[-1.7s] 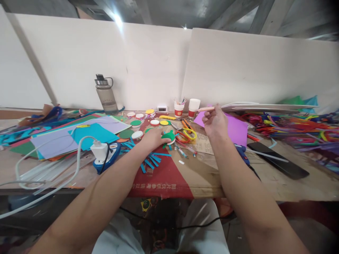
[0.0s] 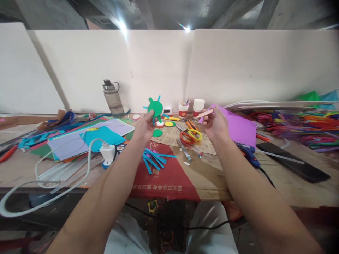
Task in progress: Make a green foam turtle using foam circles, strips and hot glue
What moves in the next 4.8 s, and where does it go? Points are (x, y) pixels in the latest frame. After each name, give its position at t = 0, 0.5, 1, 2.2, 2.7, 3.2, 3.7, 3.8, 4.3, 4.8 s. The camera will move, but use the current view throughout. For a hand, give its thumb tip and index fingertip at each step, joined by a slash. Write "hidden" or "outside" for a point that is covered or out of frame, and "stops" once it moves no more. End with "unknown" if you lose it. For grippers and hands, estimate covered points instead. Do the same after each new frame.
green foam turtle: (155, 109) (142, 104) (145, 104) (160, 115) (160, 115) (154, 112) (153, 112) (153, 112) (153, 113) (164, 120)
peach marker pen: (204, 114) (203, 119) hidden hidden hidden hidden hidden hidden hidden (194, 111)
purple foam sheet: (237, 128) (237, 128) (237, 128) (225, 121) (218, 100) (222, 109) (227, 121) stops
left hand: (155, 110)/(151, 113) (138, 103)/(142, 109) (141, 104)/(144, 109) (164, 117)/(160, 122) (164, 117)/(159, 122) (158, 114)/(153, 121) (156, 114)/(151, 121) (157, 115)/(152, 121) (157, 114)/(152, 120) (167, 120)/(163, 125)
right hand: (215, 105)/(211, 110) (200, 111)/(202, 114) unknown

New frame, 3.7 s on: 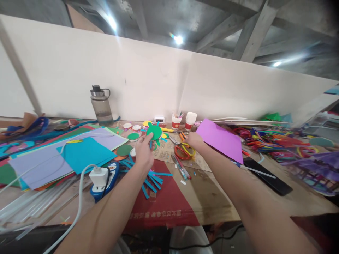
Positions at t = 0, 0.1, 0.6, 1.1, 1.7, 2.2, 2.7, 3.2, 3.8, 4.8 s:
green foam turtle: (154, 133) (154, 132) (154, 133) (165, 139) (173, 146) (175, 147) (175, 148) (171, 148) (170, 147) (168, 146)
peach marker pen: hidden hidden hidden (192, 130) (192, 133) (191, 138) (193, 142) (206, 132) (197, 136) (198, 137)
left hand: (156, 133)/(149, 138) (156, 133)/(150, 139) (157, 133)/(150, 138) (166, 139)/(161, 142) (174, 145)/(171, 144) (177, 148)/(174, 147) (175, 149)/(175, 147) (172, 148)/(169, 150) (170, 148)/(168, 148) (168, 147)/(165, 148)
right hand: (184, 142)/(188, 140) (184, 143)/(187, 140) (185, 137)/(187, 137) (196, 115)/(187, 125) (184, 133)/(187, 134) (181, 137)/(182, 137) (182, 139)/(186, 139) (196, 130)/(193, 134) (185, 136)/(193, 143) (189, 138)/(187, 139)

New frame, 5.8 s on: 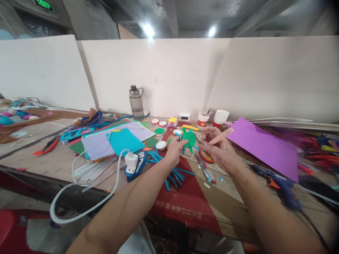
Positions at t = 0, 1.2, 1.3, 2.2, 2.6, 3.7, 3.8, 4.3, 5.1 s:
green foam turtle: (189, 140) (196, 140) stops
left hand: (190, 140)/(187, 140) (201, 141)/(195, 141) (201, 141)/(196, 141) (202, 142)/(200, 140) stops
right hand: (202, 143)/(203, 135) (205, 136)/(204, 136) (205, 136)/(204, 136) (205, 136)/(204, 136) (204, 136)/(204, 137) stops

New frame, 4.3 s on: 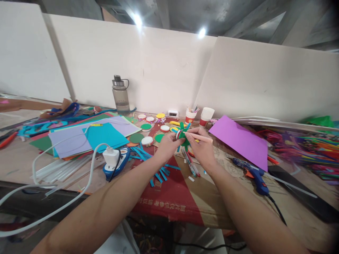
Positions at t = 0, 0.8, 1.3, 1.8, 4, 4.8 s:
green foam turtle: (183, 137) (183, 137) (184, 136) (183, 136) (177, 134) (179, 143)
peach marker pen: (199, 137) (200, 136) (210, 130) (207, 127) hidden hidden
left hand: (187, 139)/(186, 138) (188, 139)/(187, 138) (185, 138)/(183, 138) (186, 137)/(182, 137) (182, 134)/(176, 136) (177, 144)/(175, 140)
right hand: (187, 134)/(185, 135) (188, 133)/(187, 135) (197, 127)/(196, 130) (198, 124)/(194, 132) (328, 93)/(330, 86) (193, 105)/(194, 105)

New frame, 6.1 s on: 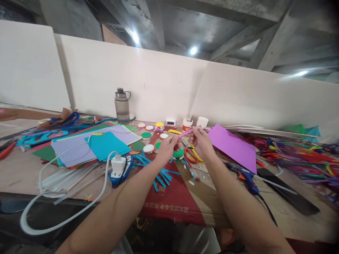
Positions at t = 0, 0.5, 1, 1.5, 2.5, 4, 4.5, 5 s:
green foam turtle: (178, 154) (178, 154) (178, 154) (178, 154) (178, 154) (180, 152) (179, 149) (180, 143)
pink marker pen: (188, 132) (194, 134) (192, 134) (194, 135) (179, 130) (185, 149) (187, 146) (192, 139)
pink pen cap: (179, 136) (184, 138) (182, 138) hidden hidden (185, 173) stops
left hand: (180, 135)/(179, 143) (183, 137)/(181, 148) (183, 134)/(179, 146) (187, 141)/(185, 147) (180, 136)/(179, 138) (177, 154)/(172, 156) (176, 152)/(174, 151) (178, 140)/(175, 141)
right hand: (193, 125)/(193, 131) (199, 127)/(197, 134) (197, 127)/(196, 132) (199, 127)/(195, 132) (187, 177)/(187, 175) (186, 150)/(181, 147) (184, 149)/(181, 143) (188, 136)/(185, 133)

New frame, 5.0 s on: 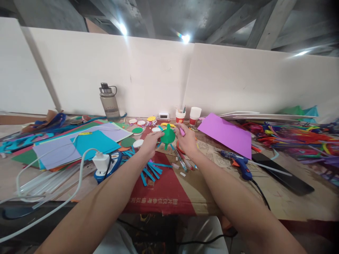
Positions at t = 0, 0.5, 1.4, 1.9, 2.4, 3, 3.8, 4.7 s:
left hand: (166, 133)/(164, 134) (166, 127)/(162, 129) (171, 130)/(168, 131) (172, 131)/(169, 132) (172, 131)/(169, 133) (172, 132)/(170, 133) (172, 132)/(170, 135) (173, 132)/(168, 136)

